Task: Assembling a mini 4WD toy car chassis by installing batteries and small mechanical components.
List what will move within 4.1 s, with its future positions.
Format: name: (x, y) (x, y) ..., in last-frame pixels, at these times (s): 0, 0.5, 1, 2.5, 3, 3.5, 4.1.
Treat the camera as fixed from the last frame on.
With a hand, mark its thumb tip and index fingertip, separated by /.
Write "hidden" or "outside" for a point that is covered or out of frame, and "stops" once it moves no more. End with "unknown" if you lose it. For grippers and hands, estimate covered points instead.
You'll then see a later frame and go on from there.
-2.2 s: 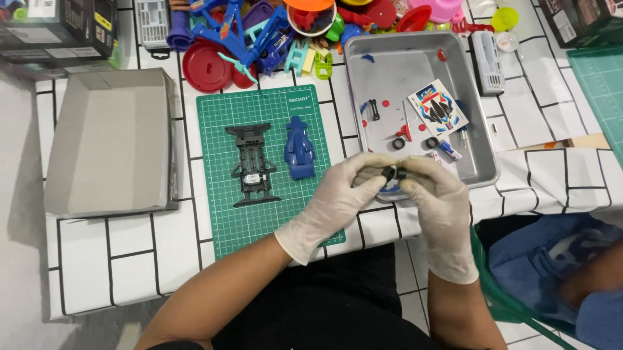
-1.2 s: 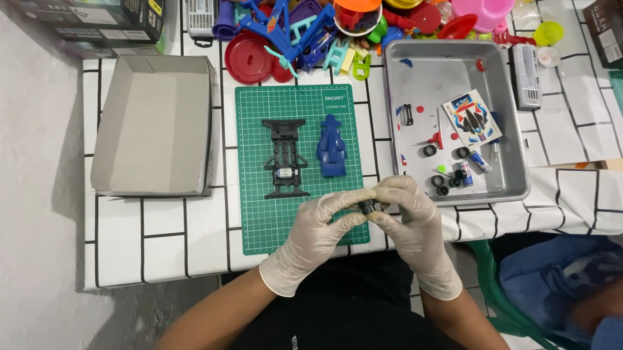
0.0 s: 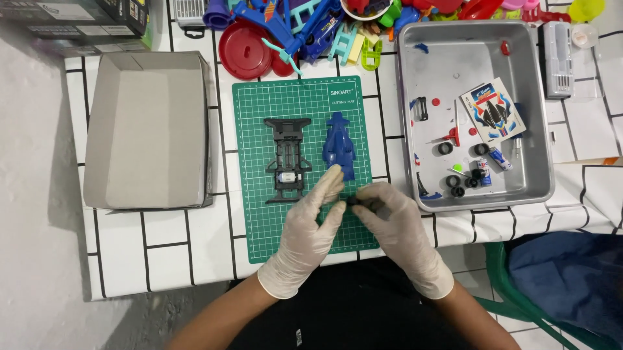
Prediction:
black toy wheel tire: (351, 201) (342, 196) hidden (349, 185) stops
black toy wheel tire: (453, 181) (453, 181) (453, 181) hidden (431, 176) (391, 192) (391, 203)
dark wheel hub: (458, 192) (458, 192) (458, 192) hidden hidden (434, 199) (397, 204)
left hand: (343, 202)/(337, 168) (321, 208)/(322, 190) (352, 204)/(353, 179) (454, 178)/(456, 188) (426, 182)/(445, 164) (386, 195)/(395, 179) (393, 209)/(394, 188)
right hand: (345, 213)/(352, 198) (342, 202)/(345, 193) (402, 219)/(395, 211) (492, 196)/(489, 182) (461, 188)/(473, 183) (432, 209)/(434, 191) (390, 208)/(402, 195)

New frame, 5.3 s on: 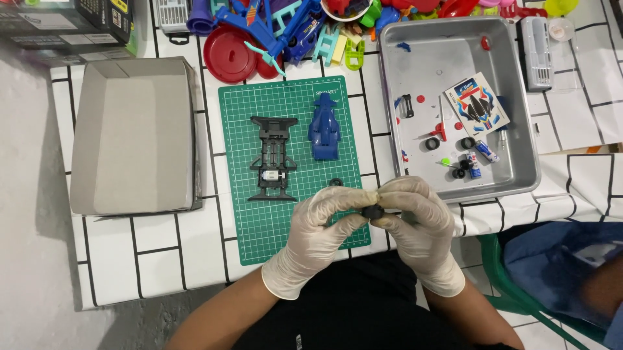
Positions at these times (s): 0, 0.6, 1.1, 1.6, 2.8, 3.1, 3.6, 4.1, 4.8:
black toy wheel tire: (373, 211) (350, 195) (347, 203) (350, 205) (340, 205) (341, 207) (341, 206) (340, 201) hidden
left hand: (372, 214)/(372, 195) (350, 200)/(348, 178) (348, 204)/(348, 187) (357, 212)/(354, 186) (340, 213)/(338, 189) (342, 214)/(341, 194) (344, 213)/(344, 195) (333, 232)/(336, 208) (422, 144)/(435, 140)
right hand: (369, 219)/(377, 201) (360, 207)/(359, 187) (354, 207)/(356, 204) (359, 202)/(353, 209) (343, 209)/(341, 197) (345, 208)/(343, 203) (341, 209)/(343, 195) (343, 209)/(345, 192) (458, 181)/(458, 167)

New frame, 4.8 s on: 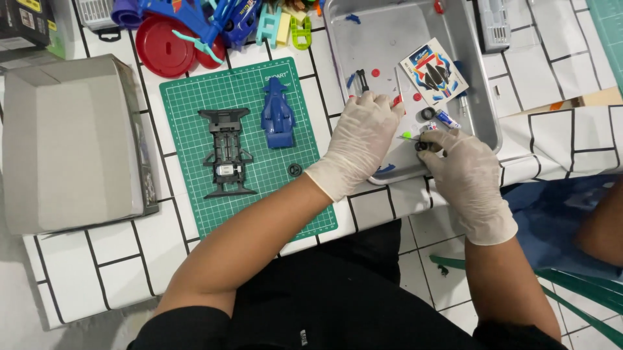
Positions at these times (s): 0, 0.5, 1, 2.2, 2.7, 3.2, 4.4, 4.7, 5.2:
black toy wheel tire: hidden hidden (343, 154) (318, 180) (318, 185) (307, 173) hidden hidden hidden
dark wheel hub: (422, 146) (424, 142) (358, 163) (327, 179) hidden hidden hidden hidden hidden
dark wheel hub: (429, 135) (429, 135) (429, 135) (429, 135) (429, 135) (429, 135) (429, 135) (434, 135) (445, 134)
left hand: (382, 118)/(393, 113) (387, 113)/(393, 117) (341, 158)/(345, 134) (319, 189)/(314, 158) (318, 188)/(313, 170) (308, 175)/(303, 161) (383, 127)/(393, 114) (423, 109)/(432, 100) (434, 113)/(443, 95)
right hand: (424, 152)/(424, 138) (420, 152)/(428, 136) (349, 172)/(362, 150) (321, 189)/(330, 160) (321, 194)/(327, 177) (309, 193)/(314, 154) (429, 144)/(443, 129) (428, 142)/(438, 134) (439, 140)/(459, 123)

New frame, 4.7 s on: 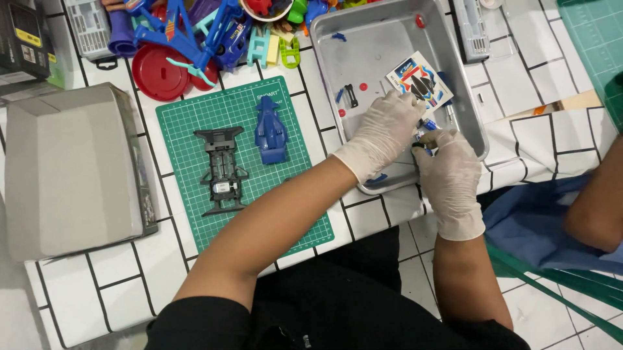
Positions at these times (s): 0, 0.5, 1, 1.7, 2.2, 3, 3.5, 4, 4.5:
black toy wheel tire: (415, 122) (419, 117) (332, 161) (318, 182) (314, 192) (310, 191) (303, 182) (303, 203) (299, 228)
dark wheel hub: (420, 146) (430, 145) (344, 173) (319, 189) hidden hidden hidden hidden hidden
left hand: (410, 121)/(418, 112) (419, 126)/(426, 109) (328, 171)/(324, 144) (310, 190)/(308, 168) (317, 203)/(309, 176) (308, 197)/(305, 178) (303, 186)/(298, 171) (302, 206)/(299, 190) (293, 235)/(300, 217)
right hand: (417, 152)/(425, 144) (424, 151)/(443, 134) (341, 179)/(351, 162) (319, 189)/(325, 180) (315, 201)/(320, 173) (312, 197)/(314, 176) (304, 189)/(305, 173) (299, 216)/(302, 190) (299, 239)/(295, 219)

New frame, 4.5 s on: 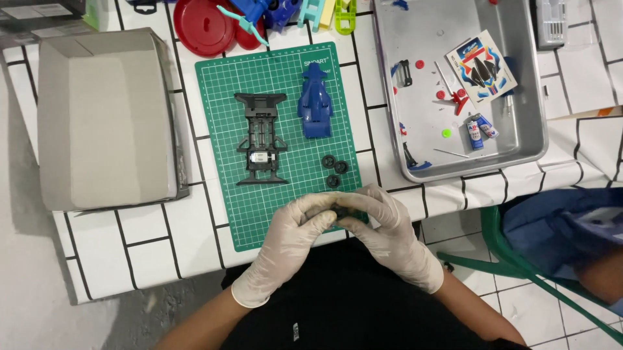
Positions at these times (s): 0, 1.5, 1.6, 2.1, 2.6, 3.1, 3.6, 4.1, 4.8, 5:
black toy car chassis: (261, 138) (261, 138) (261, 138) (261, 138) (261, 138) (261, 138) (261, 138) (264, 139) (260, 151) (268, 158)
black toy wheel tire: (340, 209) (347, 180) (345, 181) (343, 184) (342, 192) (319, 186) (329, 196) (314, 226) (321, 169) (327, 163)
thin metal axle: (451, 153) (363, 186) (361, 187) (354, 186) (350, 182) (347, 178) (344, 178) (334, 169) (320, 155) (316, 151)
left hand: (335, 215)/(342, 198) (343, 191)/(348, 168) (345, 192)/(347, 168) (344, 196)/(346, 170) (350, 202)/(345, 179) (330, 197)/(320, 173) (336, 202)/(331, 182) (246, 114)/(271, 90) (249, 170)/(229, 131) (266, 193)/(234, 149)
right hand: (338, 220)/(339, 199) (375, 182)/(374, 175) (371, 184)/(370, 176) (367, 181)/(367, 176) (356, 191)/(358, 195) (360, 183)/(367, 137) (325, 203)/(335, 190) (317, 229)/(311, 226) (326, 170)/(320, 168) (331, 163)/(327, 161)

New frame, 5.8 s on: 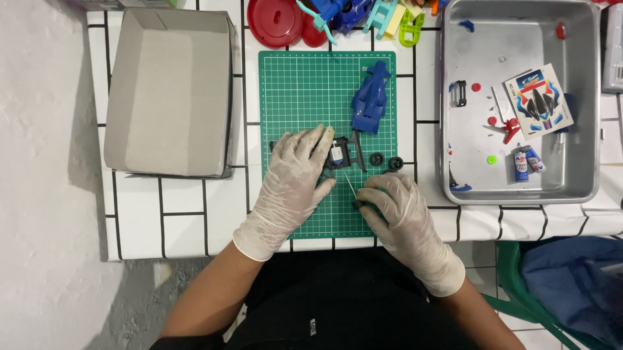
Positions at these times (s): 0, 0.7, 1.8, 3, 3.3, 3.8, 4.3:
black toy car chassis: (333, 154) (333, 158) (345, 163) (334, 164) stops
black toy wheel tire: (359, 204) (350, 195) stops
thin metal axle: (351, 188) (349, 177) hidden (346, 174) stops
small lime green gear: (492, 159) (492, 159) (488, 167) (339, 141) (346, 146) (346, 150) hidden
left hand: (334, 182)/(333, 129) (333, 187)/(335, 131) (362, 170)/(374, 129) (337, 141)/(332, 142) (343, 145)/(336, 150) (339, 151)/(335, 156) (336, 149)/(328, 159)
right hand: (357, 206)/(355, 194) (352, 195)/(353, 187) (490, 174)/(491, 168) (346, 204)/(352, 184) (344, 199)/(348, 185) (344, 195)/(348, 180) (348, 194)/(347, 181)

